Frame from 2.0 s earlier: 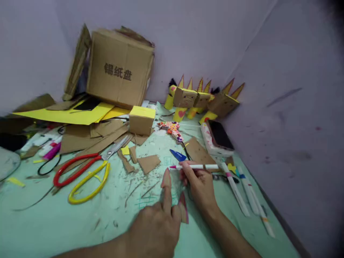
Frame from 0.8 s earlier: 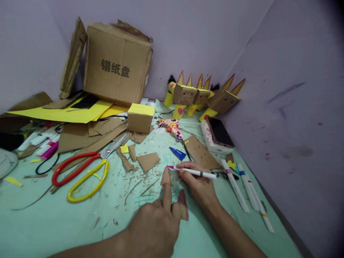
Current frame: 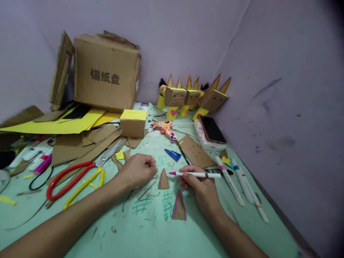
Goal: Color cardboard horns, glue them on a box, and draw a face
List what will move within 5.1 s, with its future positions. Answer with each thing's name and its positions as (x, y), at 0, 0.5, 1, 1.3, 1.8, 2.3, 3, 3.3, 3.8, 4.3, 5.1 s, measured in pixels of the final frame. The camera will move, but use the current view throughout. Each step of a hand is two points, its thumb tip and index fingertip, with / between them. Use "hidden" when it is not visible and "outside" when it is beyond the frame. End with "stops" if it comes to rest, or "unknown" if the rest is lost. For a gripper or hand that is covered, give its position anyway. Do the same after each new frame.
white marker with magenta tip: (196, 175) (191, 173) (187, 171) (189, 172) (190, 173) (190, 173) (194, 179) (193, 179) (194, 180) (192, 180) (195, 173)
left hand: (153, 169)/(152, 173) (161, 172)/(153, 177) stops
right hand: (183, 174)/(180, 173) (180, 173)/(177, 171) (177, 171)/(174, 171) (179, 174)/(176, 173) (179, 175)/(176, 175) (179, 175)/(176, 176) (183, 182)/(179, 183) (183, 183)/(178, 184) (183, 184)/(180, 186) (183, 184)/(179, 184) (182, 173)/(179, 173)

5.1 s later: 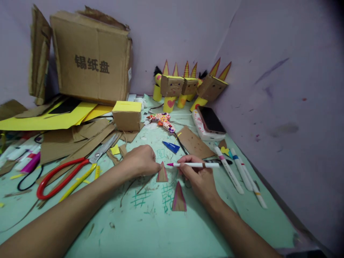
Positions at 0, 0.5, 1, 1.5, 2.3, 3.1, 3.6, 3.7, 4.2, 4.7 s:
right hand: (180, 165)/(178, 166) (180, 172)/(177, 173) (181, 171)/(177, 171) (179, 171)/(176, 171) (177, 164)/(175, 166) (177, 170)/(174, 170) (180, 172)/(177, 173) (181, 172)/(178, 173) stops

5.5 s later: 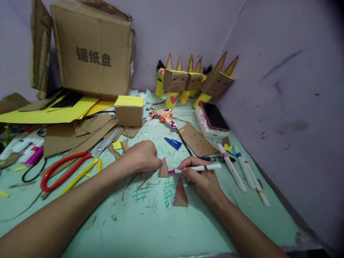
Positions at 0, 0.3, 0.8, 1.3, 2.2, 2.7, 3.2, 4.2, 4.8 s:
white marker with magenta tip: (195, 169) (195, 169) (196, 170) (199, 168) (191, 159) (189, 162) (187, 164) (188, 160) (189, 160)
left hand: (158, 163)/(151, 165) (159, 163)/(152, 166) (158, 163)/(151, 166) (160, 163)/(152, 165) (158, 202)/(166, 170) (162, 199)/(168, 174) (163, 197)/(168, 175) (163, 199)/(169, 181) (164, 197)/(168, 181)
right hand: (183, 170)/(180, 173) (185, 170)/(180, 172) (185, 174)/(181, 176) (186, 168)/(182, 170) (177, 153)/(177, 159) (174, 158)/(176, 165) (172, 162)/(174, 169) (174, 156)/(175, 161) (175, 155)/(176, 161)

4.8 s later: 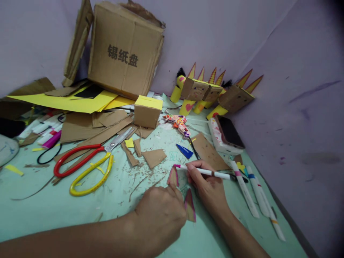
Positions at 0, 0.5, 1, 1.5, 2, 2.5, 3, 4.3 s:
white marker with magenta tip: (202, 171) (203, 170) (215, 174) (243, 216) (236, 217) (226, 211) (226, 208) (227, 222)
right hand: (188, 164)/(187, 170) (189, 162)/(188, 168) (202, 163)/(199, 170) (220, 198)/(214, 205) (215, 202)/(209, 209) (207, 199)/(203, 208) (209, 196)/(203, 201) (209, 213)/(206, 223)

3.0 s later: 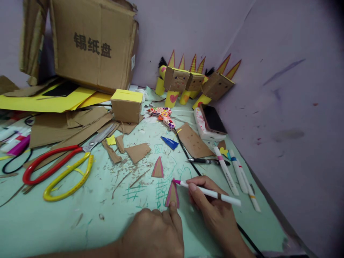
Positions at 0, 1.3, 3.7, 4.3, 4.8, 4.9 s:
white marker with magenta tip: (206, 192) (205, 205) (219, 209) (217, 211) (221, 212) (222, 211)
right hand: (190, 183)/(186, 189) (189, 199)/(188, 208) (201, 198)/(201, 211) (201, 204)/(201, 215) (204, 203)/(205, 215) (205, 202)/(205, 213)

